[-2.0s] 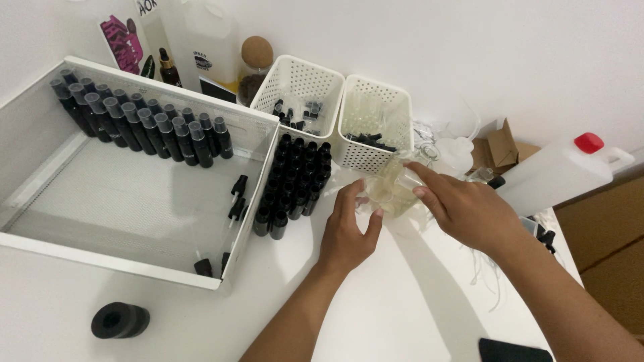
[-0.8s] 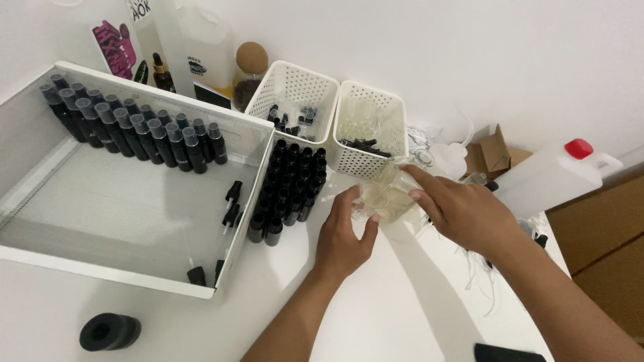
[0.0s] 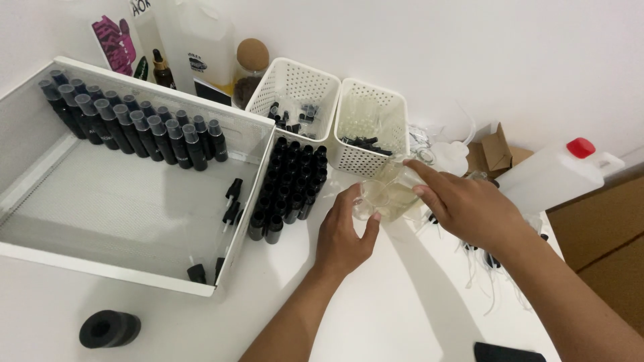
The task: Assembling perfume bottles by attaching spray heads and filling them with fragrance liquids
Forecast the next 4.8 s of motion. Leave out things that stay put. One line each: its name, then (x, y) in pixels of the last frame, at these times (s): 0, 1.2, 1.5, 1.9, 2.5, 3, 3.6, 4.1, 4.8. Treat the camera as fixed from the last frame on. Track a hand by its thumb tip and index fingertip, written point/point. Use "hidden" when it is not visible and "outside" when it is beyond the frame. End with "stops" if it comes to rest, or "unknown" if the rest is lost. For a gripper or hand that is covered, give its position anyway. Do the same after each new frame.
small clear glass beaker: (363, 207) (364, 207) (363, 207) (364, 208) (363, 205) (364, 205) (360, 217) (357, 212) (389, 202)
clear plastic graduated cylinder: (395, 184) (394, 184) (393, 185) (392, 186) (391, 194) (392, 199) (402, 183) (382, 156) (374, 170)
left hand: (375, 215)/(360, 186) (377, 215)/(360, 186) (377, 215)/(360, 186) (377, 215)/(361, 186) (371, 214)/(365, 186) (372, 214)/(367, 188) (378, 230)/(353, 196) (370, 225)/(345, 189) (392, 223)/(365, 177)
right hand: (417, 190)/(409, 164) (416, 192)/(408, 166) (413, 193)/(406, 167) (410, 193)/(401, 168) (407, 206)/(397, 184) (407, 212)/(395, 189) (393, 189)/(409, 168) (370, 163)/(392, 131) (381, 224)/(393, 180)

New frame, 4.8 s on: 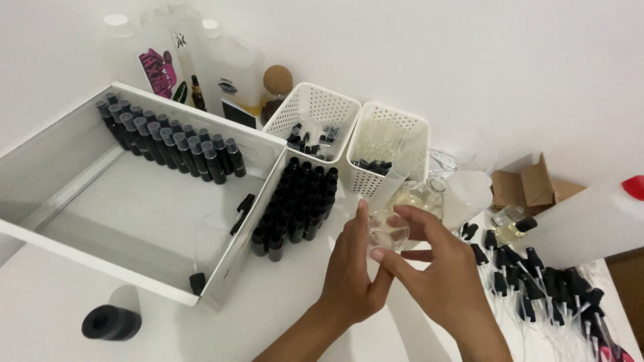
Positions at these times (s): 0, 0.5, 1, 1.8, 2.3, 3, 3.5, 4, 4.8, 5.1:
small clear glass beaker: (386, 232) (459, 223) (476, 226) (446, 224) (451, 215) (474, 147) (418, 125) (401, 130) (398, 132) (395, 131)
small black perfume bottle: (275, 248) (273, 239) (284, 266) (346, 162) (326, 145) (367, 158) stops
left hand: (389, 256)/(362, 204) (294, 260)/(283, 233) (288, 280)/(291, 273) (352, 142)/(355, 127) (345, 131)/(332, 114) (371, 158)/(373, 140) (369, 159)/(371, 142) (368, 161)/(372, 140) stops
right hand: (375, 256)/(395, 210) (454, 241)/(481, 194) (471, 243)/(490, 201) (443, 238)/(449, 203) (454, 229)/(461, 193) (479, 165)/(485, 124) (429, 142)/(425, 102) (417, 143)/(407, 107) (417, 143)/(400, 109) (414, 142)/(399, 109)

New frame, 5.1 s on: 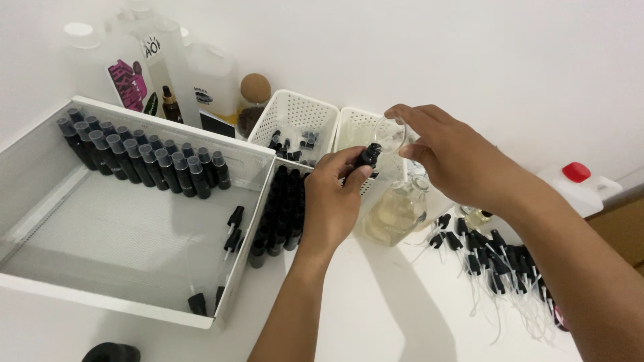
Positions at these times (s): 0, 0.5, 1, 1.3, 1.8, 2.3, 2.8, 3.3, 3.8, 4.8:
small clear glass beaker: (389, 137) (388, 136) (387, 137) (385, 136) (383, 135) (379, 136) (377, 135) (373, 136) (373, 133) (445, 297)
small black perfume bottle: (362, 164) (361, 165) (362, 166) (360, 166) (359, 165) (358, 165) (357, 165) (356, 165) (356, 165) (349, 151)
left hand: (365, 169)/(366, 150) (364, 170)/(366, 151) (365, 171)/(366, 152) (364, 171)/(366, 152) (363, 171)/(365, 151) (363, 172)/(364, 152) (361, 172)/(364, 152) (359, 171)/(361, 152) (359, 169)/(362, 151) (350, 149)/(341, 132)
right hand: (408, 146)/(391, 117) (408, 145)/(387, 116) (407, 145)/(387, 116) (406, 145)/(382, 118) (404, 145)/(380, 118) (404, 145)/(376, 119) (401, 144)/(375, 119) (401, 146)/(370, 118) (428, 146)/(368, 122) (445, 310)/(448, 287)

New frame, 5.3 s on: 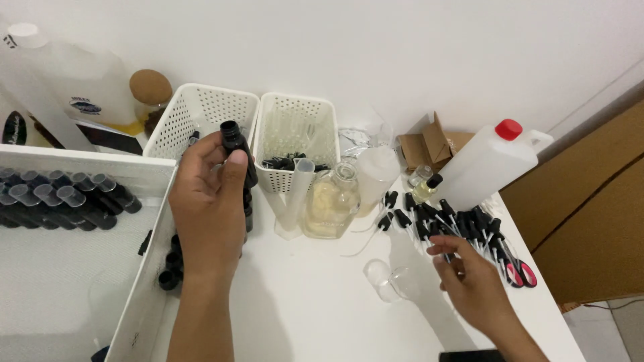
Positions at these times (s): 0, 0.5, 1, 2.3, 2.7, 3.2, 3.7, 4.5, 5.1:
small black perfume bottle: (240, 156) (239, 154) (256, 154) (250, 176) (241, 175) (240, 178) (241, 164) (249, 169) (253, 172)
black spray head with dip tube: (402, 218) (402, 216) (484, 154) (305, 148) (292, 143) (281, 157) (255, 140) (234, 137) (249, 129)
left hand: (239, 155)/(229, 133) (239, 154)/(227, 135) (260, 159)/(252, 138) (259, 180)/(274, 148) (243, 181)/(263, 150) (272, 177)/(251, 138) (233, 156)/(256, 149) (230, 154)/(266, 164) (241, 163)/(272, 158)
right hand: (438, 263)/(431, 242) (403, 224)/(406, 215) (478, 166)/(485, 147) (311, 156)/(301, 135) (287, 154)/(284, 144) (262, 126)/(312, 182) (263, 147)/(258, 133) (229, 149)/(221, 145) (252, 141)/(231, 134)

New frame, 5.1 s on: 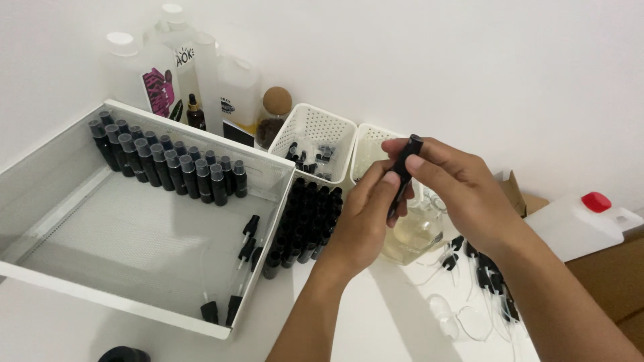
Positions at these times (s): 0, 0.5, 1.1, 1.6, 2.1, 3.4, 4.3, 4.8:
small black perfume bottle: (397, 184) (397, 177) (407, 223) (405, 188) (400, 177) (499, 183) (488, 178) (489, 174)
black spray head with dip tube: (411, 151) (416, 148) (432, 172) (418, 151) (413, 142) (514, 132) (499, 127) (499, 125)
left hand: (394, 175)/(414, 176) (402, 181)/(417, 162) (411, 215)/(442, 228) (409, 190)/(421, 184) (418, 182)/(408, 150) (365, 135)/(366, 131) (305, 155)/(310, 151) (368, 91)/(370, 90)
right hand: (412, 160)/(385, 152) (398, 159)/(416, 167) (427, 185)/(375, 187) (404, 157)/(372, 169) (394, 148)/(374, 159) (503, 213)/(502, 198) (497, 206)/(488, 192) (496, 200)/(487, 187)

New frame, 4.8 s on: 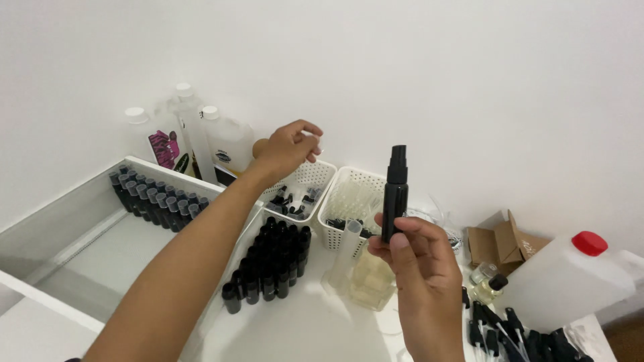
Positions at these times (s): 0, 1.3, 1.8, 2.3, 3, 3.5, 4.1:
small black perfume bottle: (394, 212) (264, 200) (194, 198) (207, 238) stops
black spray head with dip tube: (397, 164) (268, 159) (199, 159) (208, 220) hidden hidden (208, 218)
small clear plastic cap: (317, 147) (263, 152) (191, 153) (206, 216) hidden hidden (207, 214)
left hand: (315, 140)/(322, 139) (269, 139)/(281, 158) (183, 127)/(218, 168) (211, 234)/(210, 219) (198, 226)/(213, 217) (230, 217)/(229, 223) (330, 300)/(322, 270)
right hand: (400, 238)/(397, 225) (373, 253)/(390, 245) (390, 254)/(401, 244) (374, 251)/(386, 240) (394, 249)/(406, 239) (432, 252)/(440, 241) (432, 269)/(434, 258)

